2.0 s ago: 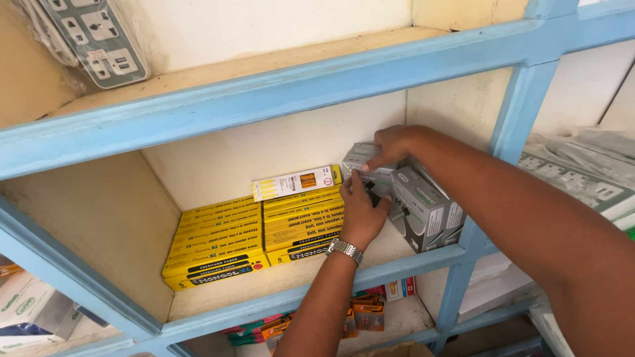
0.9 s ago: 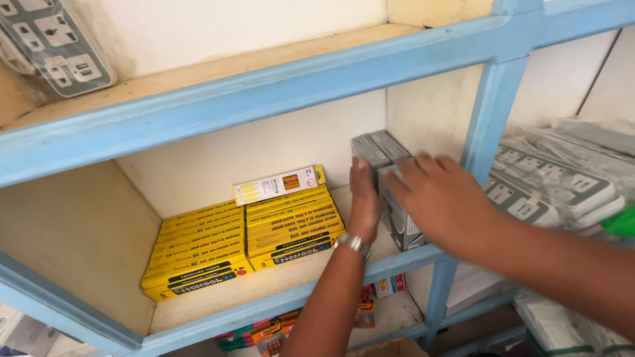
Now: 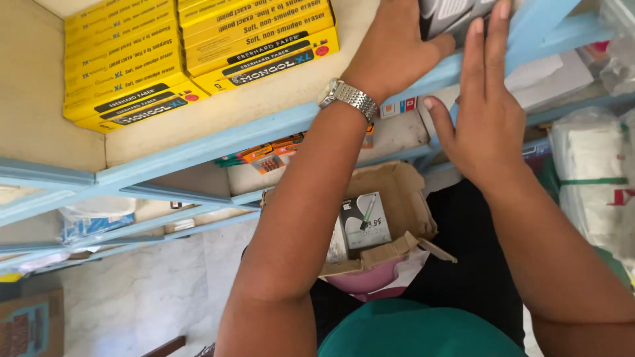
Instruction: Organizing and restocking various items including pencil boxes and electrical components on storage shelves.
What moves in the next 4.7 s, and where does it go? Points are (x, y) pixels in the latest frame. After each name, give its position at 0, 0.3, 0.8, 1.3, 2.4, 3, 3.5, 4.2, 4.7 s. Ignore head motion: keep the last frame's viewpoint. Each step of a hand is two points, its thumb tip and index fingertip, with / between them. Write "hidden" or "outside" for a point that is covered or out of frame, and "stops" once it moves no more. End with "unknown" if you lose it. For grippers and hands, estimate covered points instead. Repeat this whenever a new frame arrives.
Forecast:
grey marker box: (443, 12) (441, 12) outside stops
black and white pen box: (335, 241) (335, 241) (335, 241) (335, 241) (292, 237) (327, 230) (338, 231) (352, 234) (360, 239)
left hand: (449, 38)/outside (441, 34)/outside (394, 113)/(398, 58) (393, 153)/(400, 96) (311, 258)/(269, 227) (308, 236)/(323, 232) (320, 246)/(334, 232) (349, 251)/(338, 221) (354, 251)/(347, 221)
right hand: (426, 103)/(480, 27) (422, 108)/(467, 51) (424, 125)/(465, 52) (437, 126)/(476, 47) (358, 262)/(352, 243) (356, 248)/(355, 204) (360, 242)/(359, 201) (362, 263)/(376, 200) (361, 256)/(375, 204)

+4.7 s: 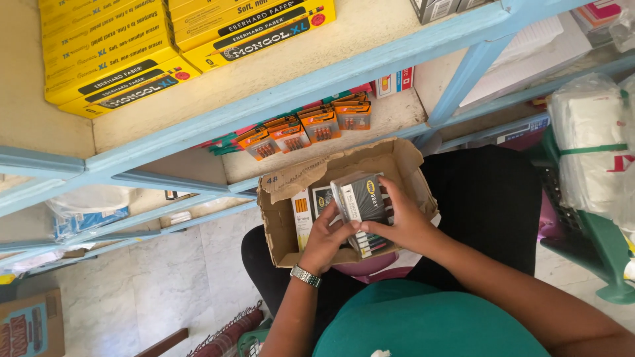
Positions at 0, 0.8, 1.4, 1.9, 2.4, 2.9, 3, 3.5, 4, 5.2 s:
black and white pen box: (362, 213) (356, 210) (375, 191) (386, 188) (398, 185) (394, 97) (403, 93) (417, 77) (406, 6) outside
left hand: (357, 224)/(349, 197) (342, 215)/(343, 192) (372, 243)/(351, 190) (380, 243)/(359, 188) (385, 250)/(360, 179) (377, 175)/(340, 104) (378, 169)/(343, 99) (394, 158)/(355, 89) (377, 83)/(336, 22) (366, 39)/(360, 3)
right hand: (363, 229)/(377, 177) (378, 233)/(369, 187) (392, 213)/(393, 171) (406, 215)/(406, 170) (423, 224)/(424, 151) (438, 165)/(430, 78) (430, 172)/(433, 74) (428, 158)/(444, 68) (416, 79)/(447, 13) (382, 45)/outside

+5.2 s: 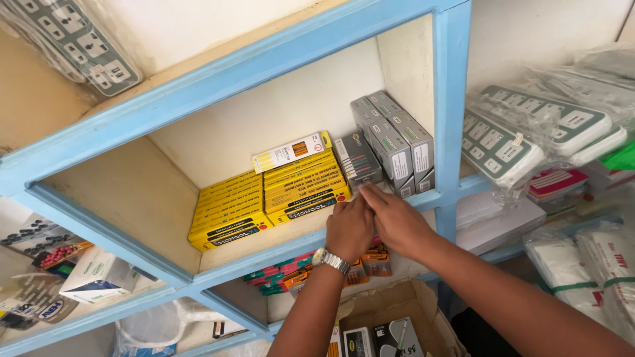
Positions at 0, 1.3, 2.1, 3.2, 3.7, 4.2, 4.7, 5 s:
grey marker box with handwritten price: (397, 339) (397, 339) (397, 339) (407, 328) stops
black and white pen box: (358, 343) (358, 343) (375, 350) (377, 346) (364, 344) stops
left hand: (368, 210)/(364, 193) (351, 329)/(354, 311) outside/(358, 349) outside/(369, 341) outside outside/(382, 348) outside/(384, 351) outside/(390, 349)
right hand: (376, 213)/(363, 184) (386, 305)/(375, 286) (401, 354)/(392, 334) (407, 342)/(399, 323) (422, 349)/(424, 316) (419, 356)/(423, 321) stops

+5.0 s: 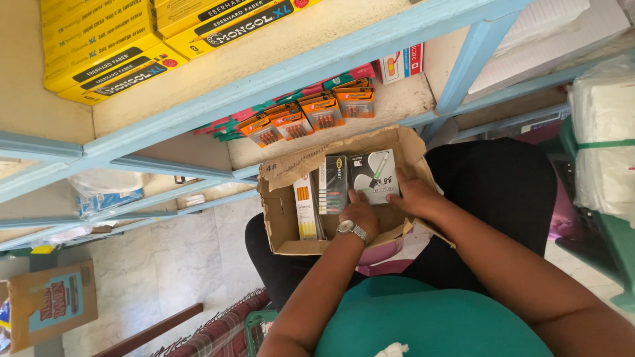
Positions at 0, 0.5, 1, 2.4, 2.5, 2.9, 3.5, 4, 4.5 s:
grey marker box with handwritten price: (374, 177) (376, 176) (378, 177) (356, 179) (357, 180) (356, 184) (349, 188) (347, 192) (383, 151)
left hand: (372, 220)/(356, 192) (386, 211)/(351, 185) (392, 212)/(356, 182) (370, 205)/(359, 188) (371, 207)/(360, 190) (371, 214)/(357, 194) (346, 209)/(341, 187) (343, 193)/(338, 163) (358, 153)/(341, 120)
right hand: (387, 199)/(395, 168) (388, 199)/(399, 165) (390, 197)/(405, 164) (407, 197)/(406, 179) (407, 198)/(407, 182) (408, 205)/(409, 188) (402, 204)/(403, 191) (408, 201)/(420, 147) (411, 157)/(455, 70)

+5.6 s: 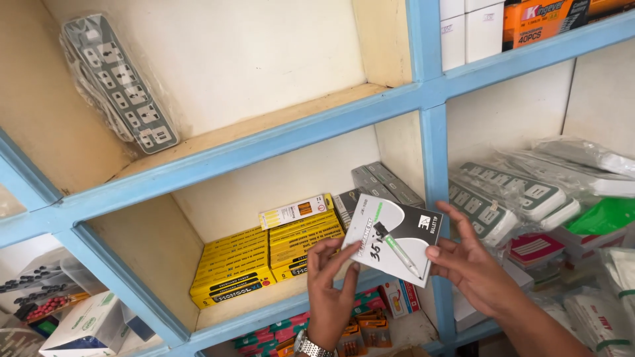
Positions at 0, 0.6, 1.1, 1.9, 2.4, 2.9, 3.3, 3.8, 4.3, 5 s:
grey marker box with handwritten price: (393, 238) (384, 176) (393, 155) (393, 148) (383, 145) (381, 141) (381, 133) (381, 133) hidden hidden
left hand: (358, 270)/(362, 245) (398, 214)/(372, 183) (388, 189)/(382, 162) (391, 186)/(383, 152) (388, 176)/(373, 143) (388, 172)/(369, 141) (379, 184)/(358, 144) (380, 234)/(362, 199) outside outside
right hand: (434, 248)/(434, 215) (397, 229)/(408, 207) (404, 213)/(396, 179) (387, 202)/(392, 170) (380, 187)/(389, 158) (378, 187)/(389, 158) (384, 203)/(390, 163) (394, 283)/(389, 246) outside outside

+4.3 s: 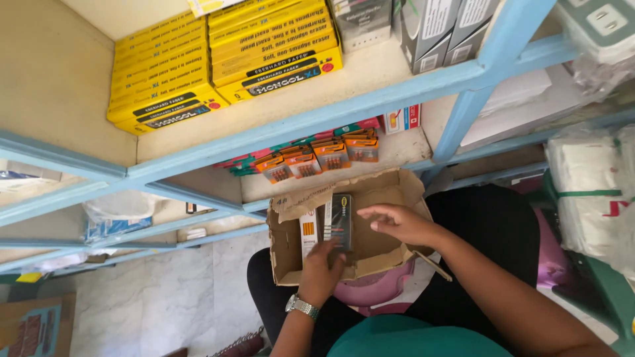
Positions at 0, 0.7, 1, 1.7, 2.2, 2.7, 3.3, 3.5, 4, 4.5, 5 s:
black and white pen box: (338, 222) (341, 219) (362, 217) (367, 211) (373, 210) (375, 212) (376, 210) (375, 211) (369, 213) (360, 216) (360, 217)
left hand: (343, 254)/(339, 237) (346, 244)/(325, 224) (357, 246)/(342, 223) (367, 243)/(353, 220) (364, 243)/(357, 219) (366, 248)/(356, 224) (361, 244)/(356, 221) (360, 243)/(355, 220) (348, 236)/(345, 218) (315, 221)/(334, 221) (315, 221)/(337, 223)
right hand: (373, 229)/(360, 216) (374, 241)/(366, 228) (377, 235)/(372, 220) (375, 229)/(376, 226) (387, 199)/(378, 206) (390, 196)/(385, 199) (392, 196)/(382, 186) (391, 196)/(382, 187) (393, 195)/(384, 195) (392, 198)/(383, 199) (393, 200)/(390, 206)

